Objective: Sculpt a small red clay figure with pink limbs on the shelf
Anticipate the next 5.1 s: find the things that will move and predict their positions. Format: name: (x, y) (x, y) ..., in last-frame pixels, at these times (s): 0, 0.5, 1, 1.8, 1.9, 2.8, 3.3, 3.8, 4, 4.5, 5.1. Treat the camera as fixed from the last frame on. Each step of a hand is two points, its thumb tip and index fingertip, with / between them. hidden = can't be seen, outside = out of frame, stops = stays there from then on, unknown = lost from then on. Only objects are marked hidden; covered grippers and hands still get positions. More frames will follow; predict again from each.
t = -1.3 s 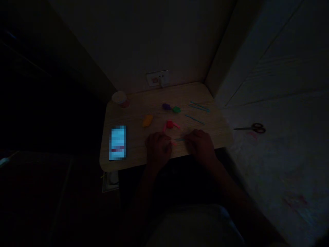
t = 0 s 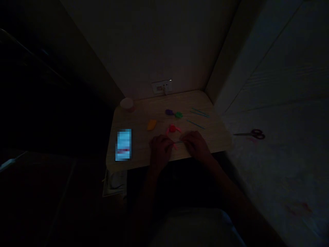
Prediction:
left hand: (172, 144)/(173, 144) (171, 145)/(174, 143) (168, 145)/(172, 145) (166, 146)/(170, 145) (166, 146)/(169, 145) (171, 144)/(171, 144) stops

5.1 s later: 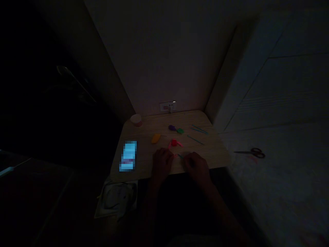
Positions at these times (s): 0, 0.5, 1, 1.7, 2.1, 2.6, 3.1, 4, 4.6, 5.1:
light blue sculpting tool: (181, 157) (180, 157) (182, 147) (182, 148) (183, 148) (182, 149) (192, 154) (182, 158) (180, 161) (179, 159)
right hand: (186, 159)/(185, 161) (184, 159)/(182, 158) (176, 157)/(175, 156) (177, 157)/(174, 157) (177, 157)/(175, 157) (180, 157)/(177, 156) (190, 158)/(189, 155) (187, 162)/(186, 163) (184, 164)/(182, 166) (185, 164)/(183, 164)

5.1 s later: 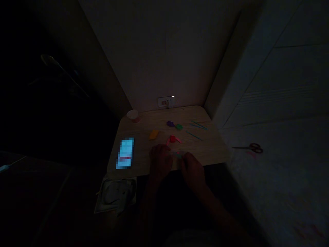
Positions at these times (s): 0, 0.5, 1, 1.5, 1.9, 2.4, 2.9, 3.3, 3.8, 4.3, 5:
light blue sculpting tool: (178, 155) (179, 154) (179, 156) (183, 153) (182, 153) (181, 153) (182, 150) (180, 154) (182, 153) (185, 156) (181, 159)
left hand: (171, 155)/(171, 151) (172, 155)/(171, 152) (174, 155)/(173, 154) (175, 156)/(176, 152) (174, 158)/(179, 153) (174, 158)/(178, 153) (175, 154)/(176, 153) (175, 155)/(175, 154) (174, 155)/(174, 155) (177, 156)/(176, 155) (177, 158)/(178, 158)
right hand: (183, 160)/(182, 161) (184, 158)/(182, 160) (183, 160)/(182, 161) (189, 155)/(187, 156) (186, 152)/(185, 155) (185, 152)/(184, 154) (186, 152)/(186, 153) (186, 157)/(186, 160) (187, 155)/(187, 158) (188, 161)/(189, 163) (182, 163)/(183, 165)

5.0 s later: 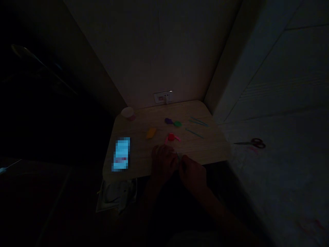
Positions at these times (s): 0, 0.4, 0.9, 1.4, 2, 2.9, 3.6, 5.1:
light blue sculpting tool: (180, 158) (187, 154) (185, 153) (183, 153) (179, 157) (179, 156) (183, 153) (179, 160)
left hand: (176, 158)/(177, 158) (172, 155)/(174, 153) (173, 153)/(173, 152) (175, 155)/(174, 152) (174, 158)/(177, 156) (174, 155)/(174, 155) (172, 152)/(171, 154) (171, 157)/(171, 156)
right hand: (182, 163)/(182, 165) (191, 160)/(191, 161) (189, 157)/(189, 158) (189, 157)/(187, 158) (183, 162)/(182, 162) (183, 161)/(183, 161) (188, 158)/(187, 157) (184, 164)/(184, 169)

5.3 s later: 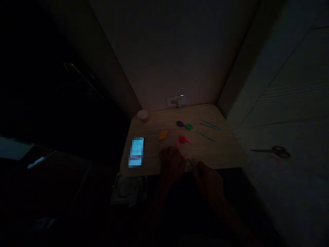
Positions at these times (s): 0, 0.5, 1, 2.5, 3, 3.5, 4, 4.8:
light blue sculpting tool: (191, 163) (188, 164) (188, 162) (206, 150) (198, 150) (194, 157) (194, 153) (196, 156)
small pink clay piece: (186, 156) (184, 155) (183, 156) (190, 143) (186, 156) stops
left hand: (184, 158)/(181, 158) (183, 158)/(182, 159) (183, 157)/(182, 159) (190, 148)/(190, 149) (183, 159)/(185, 154) (182, 163)/(190, 154) (183, 162)/(190, 155) (185, 156)/(185, 155)
right hand: (194, 167)/(194, 171) (192, 168)/(191, 171) (193, 167)/(193, 171) (211, 155)/(209, 160) (206, 155)/(200, 154) (200, 158)/(196, 158) (198, 154)/(195, 156) (201, 159)/(200, 161)

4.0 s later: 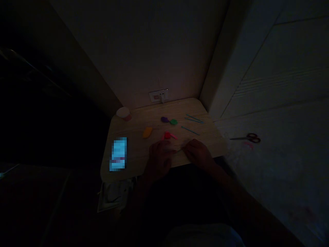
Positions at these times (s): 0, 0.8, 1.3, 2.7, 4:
left hand: (170, 159)/(177, 152) (172, 153)/(172, 152) (171, 154)/(171, 153) (172, 154)/(172, 152) (167, 160)/(176, 150)
right hand: (185, 150)/(182, 152) (187, 154)/(187, 157) (182, 158)/(182, 161) (181, 157)/(182, 161) (187, 152)/(183, 153)

